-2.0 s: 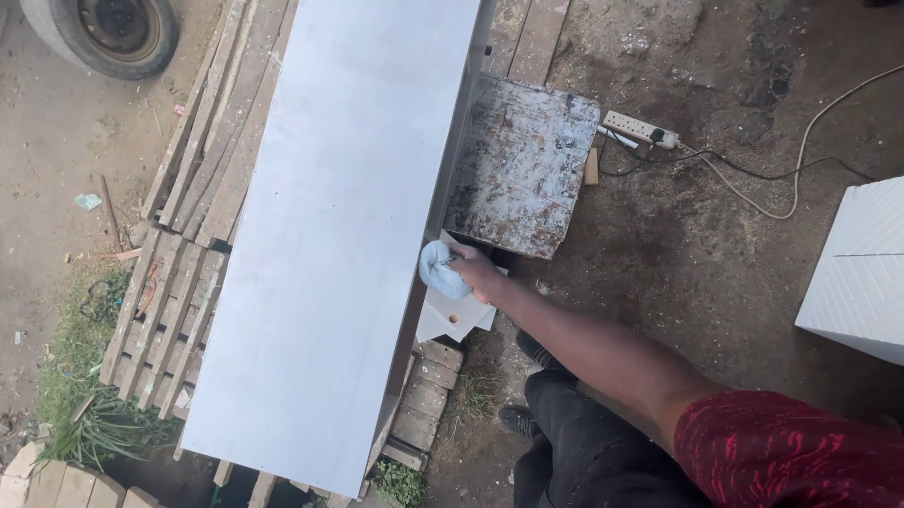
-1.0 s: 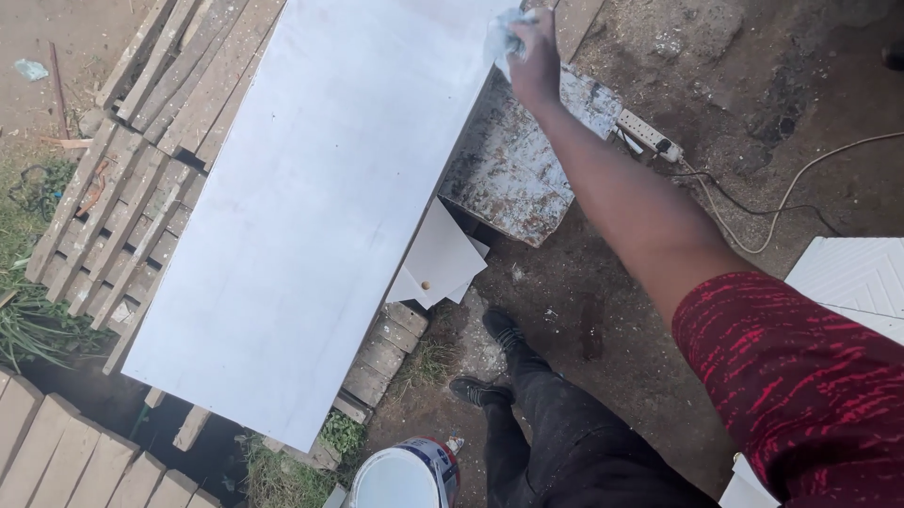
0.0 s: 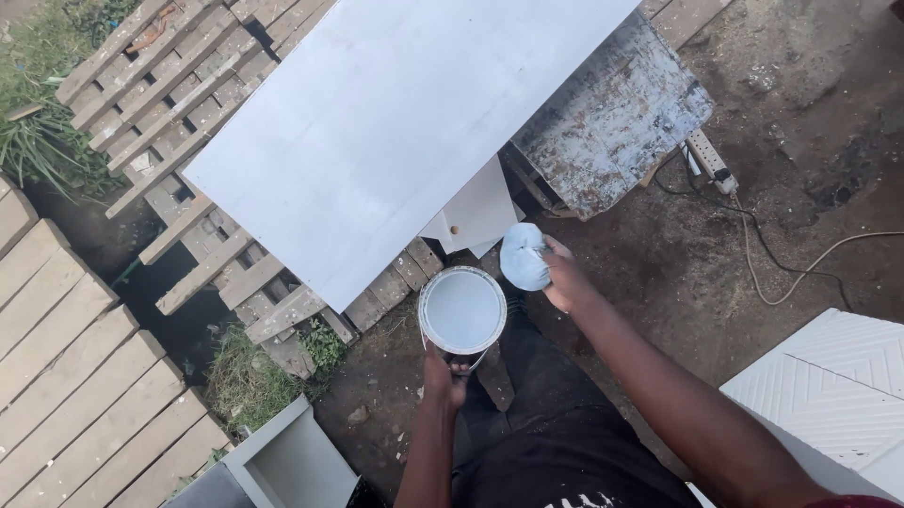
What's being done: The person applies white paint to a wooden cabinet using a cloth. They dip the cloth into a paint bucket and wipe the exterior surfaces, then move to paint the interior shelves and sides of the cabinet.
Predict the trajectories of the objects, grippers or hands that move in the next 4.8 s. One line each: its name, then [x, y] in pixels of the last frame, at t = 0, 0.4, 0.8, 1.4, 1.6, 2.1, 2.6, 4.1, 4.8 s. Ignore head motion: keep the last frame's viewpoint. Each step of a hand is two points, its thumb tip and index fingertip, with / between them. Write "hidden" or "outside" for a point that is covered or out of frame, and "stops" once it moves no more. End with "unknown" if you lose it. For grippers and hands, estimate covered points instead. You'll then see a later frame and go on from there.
paint-soaked cloth: [524, 257] [568, 298] [737, 335] [770, 250] [686, 225] [596, 186] [624, 157] [459, 135] [424, 72]
paint bucket with red and blue label: [462, 313] [453, 324] [386, 347] [422, 348] [486, 307] [601, 188] [614, 164] stops
left hand: [426, 333]/[454, 343] [414, 346]/[439, 354] [374, 378]/[380, 373] [402, 381]/[421, 379] [466, 336]/[488, 340] [577, 212]/[596, 216] [596, 181]/[610, 192] [477, 246]/[458, 235] [438, 249]/[447, 240]
right hand: [532, 250]/[528, 232] [585, 294]/[572, 270] [760, 351]/[750, 314] [863, 291]/[786, 229] [718, 228]/[695, 208] [610, 200]/[594, 189] [631, 151]/[624, 146] [462, 138]/[454, 132] [420, 85]/[412, 78]

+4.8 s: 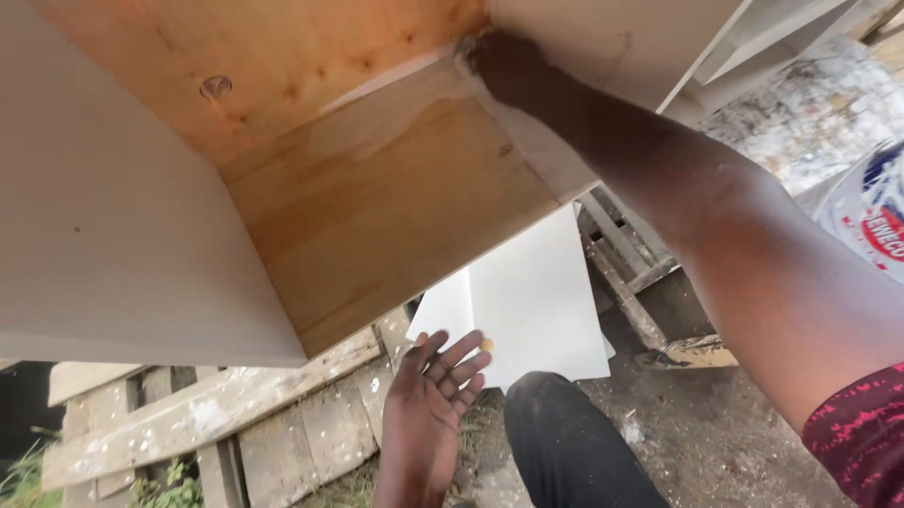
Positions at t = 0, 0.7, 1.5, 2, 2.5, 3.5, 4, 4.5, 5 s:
paint-soaked cloth: [470, 56] [510, 107] [468, 51] [516, 133] [479, 74] [474, 73] [624, 226] [575, 214] [369, 342]
left hand: [416, 346]/[446, 332] [367, 327]/[387, 298] [369, 326]/[388, 298] [369, 330]/[389, 304] [374, 323]/[390, 302] [382, 314]/[399, 304] [379, 323]/[408, 305] [338, 386]/[349, 366] outside
right hand: [460, 76]/[450, 67] [509, 112]/[521, 105] [474, 81]/[471, 76] [532, 136]/[523, 141] [477, 80]/[488, 63] [484, 71]/[473, 62] [634, 224]/[627, 206] [589, 211]/[577, 200] [388, 343]/[382, 328]

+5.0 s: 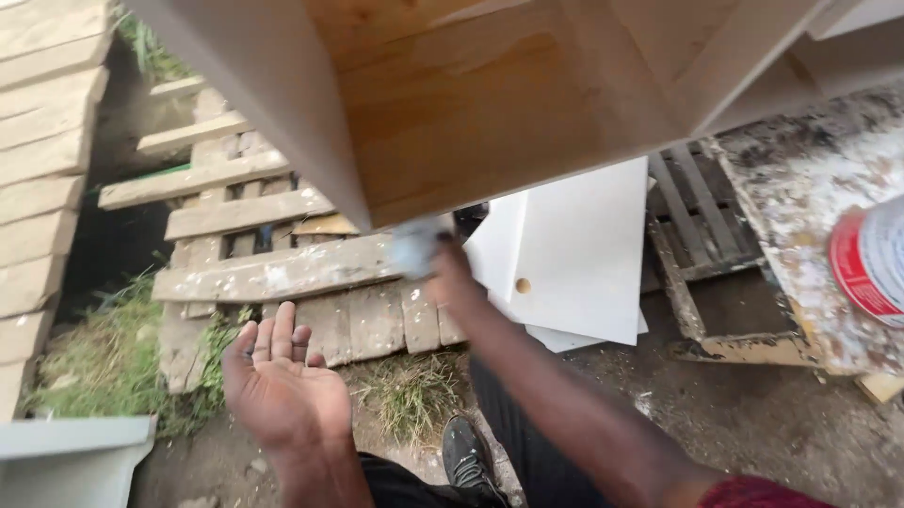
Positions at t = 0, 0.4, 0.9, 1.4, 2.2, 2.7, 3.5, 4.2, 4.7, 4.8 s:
paint-soaked cloth: [415, 247] [361, 257] [389, 231] [472, 201] [879, 96] hidden hidden [363, 116] [363, 144] [373, 194]
left hand: [247, 334]/[259, 310] [250, 339]/[263, 314] [260, 315]/[281, 297] [294, 291]/[307, 269] [356, 248]/[364, 241] [413, 230]/[421, 225] [413, 239]/[427, 231] [340, 292]/[363, 272] [307, 278]/[319, 265] [301, 280]/[315, 264]
right hand: [431, 252]/[429, 238] [369, 248]/[371, 241] [423, 227]/[395, 234] [459, 198]/[464, 198] outside outside unknown

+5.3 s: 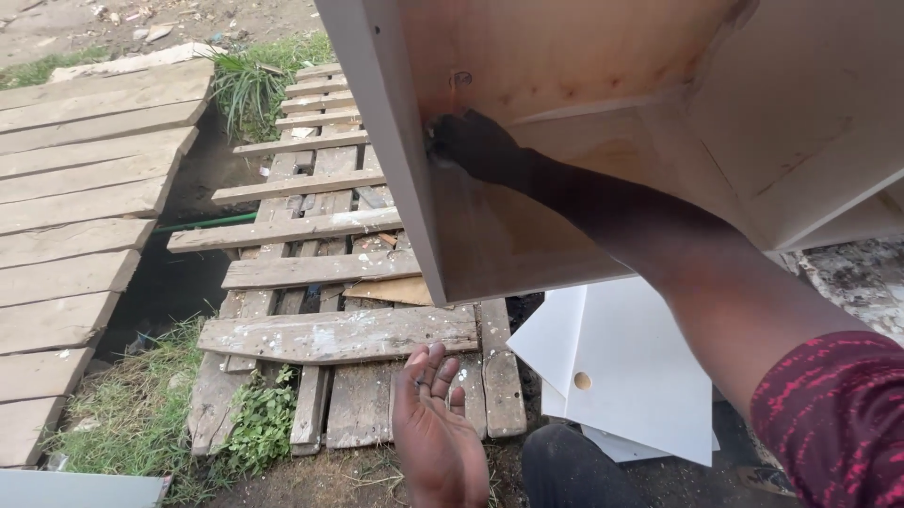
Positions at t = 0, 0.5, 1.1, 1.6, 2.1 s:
paint-soaked cloth: [438, 143] [464, 122] [613, 120] [470, 194] [524, 257]
left hand: [413, 363]/[422, 341] [432, 355]/[441, 338] [417, 349]/[443, 335] [377, 268]/[419, 282] [390, 250]/[424, 265]
right hand: [454, 152]/[440, 156] [462, 137]/[461, 129] [611, 127]/[613, 121] [474, 194]/[469, 185] [530, 257]/[501, 250]

